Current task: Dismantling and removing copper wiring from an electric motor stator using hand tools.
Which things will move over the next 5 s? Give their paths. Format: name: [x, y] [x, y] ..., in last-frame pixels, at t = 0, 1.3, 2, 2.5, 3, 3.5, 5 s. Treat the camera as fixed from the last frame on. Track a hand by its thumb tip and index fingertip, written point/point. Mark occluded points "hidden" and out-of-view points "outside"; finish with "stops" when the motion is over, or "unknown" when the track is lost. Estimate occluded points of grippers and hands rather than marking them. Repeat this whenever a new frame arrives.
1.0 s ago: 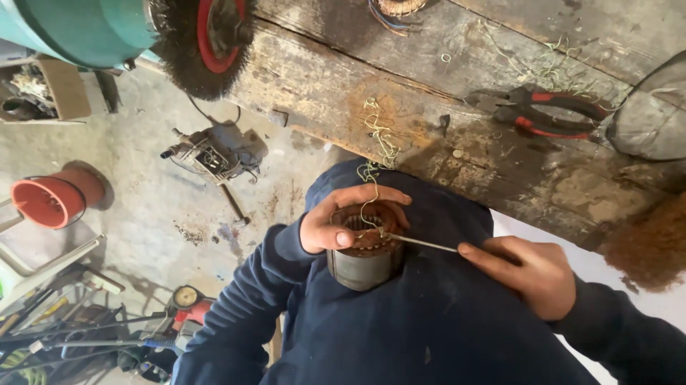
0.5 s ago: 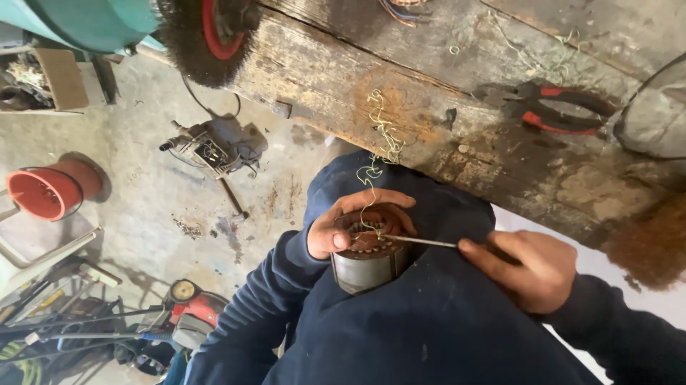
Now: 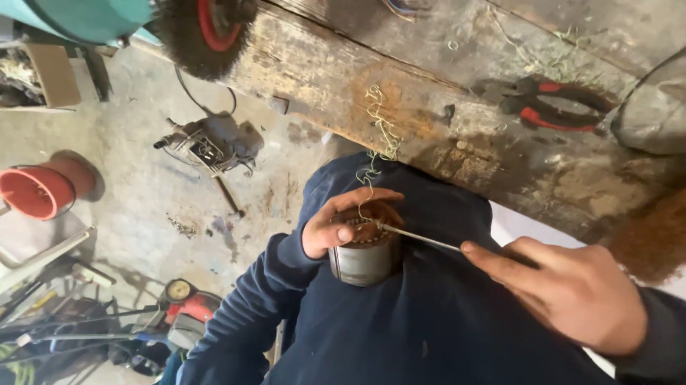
copper-wound motor stator: [364, 246] [369, 257] [377, 249] [360, 257] [342, 249] [345, 247] [348, 237]
screwdriver with red and black handle: [450, 247] [462, 244] [434, 247] [450, 158] [393, 159] stops
red and black cutting pliers: [544, 103] [544, 103] [544, 103] [544, 103] [551, 98] [570, 75] [416, 209]
left hand: [346, 237]/[398, 197] [353, 250]/[403, 201] [344, 246]/[399, 184] [332, 264]/[383, 210] [315, 209]/[386, 229] [323, 224]/[383, 222] [334, 194]/[401, 189]
right hand: [517, 277]/[472, 244] [487, 256]/[457, 236] [464, 261]/[442, 241] [495, 164]/[493, 144] [548, 119]/[578, 75] [572, 95]/[595, 62] [466, 181]/[448, 155]

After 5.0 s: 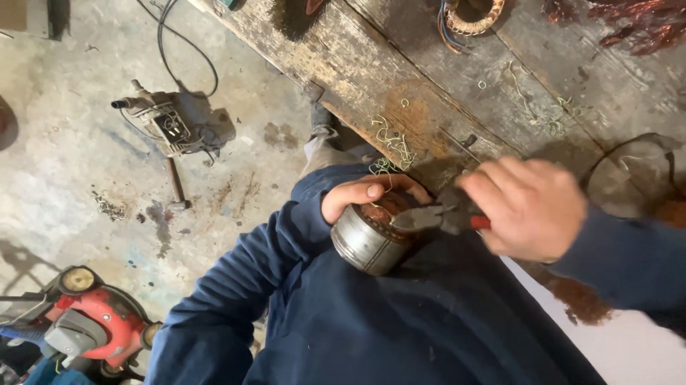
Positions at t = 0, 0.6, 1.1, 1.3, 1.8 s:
copper-wound motor stator: [372, 233] [378, 230] [379, 232] [381, 237] [389, 240]
red and black cutting pliers: [456, 218] [499, 187] [493, 198] [471, 209] [440, 225]
left hand: [377, 188]/[427, 200] [387, 182]/[431, 199] [386, 186]/[424, 199] [387, 191]/[430, 205] [393, 194]/[443, 178]
right hand: [481, 207]/[475, 181] [509, 178]/[489, 138] [495, 188]/[477, 163] [488, 187]/[480, 167] [439, 241]/[425, 208]

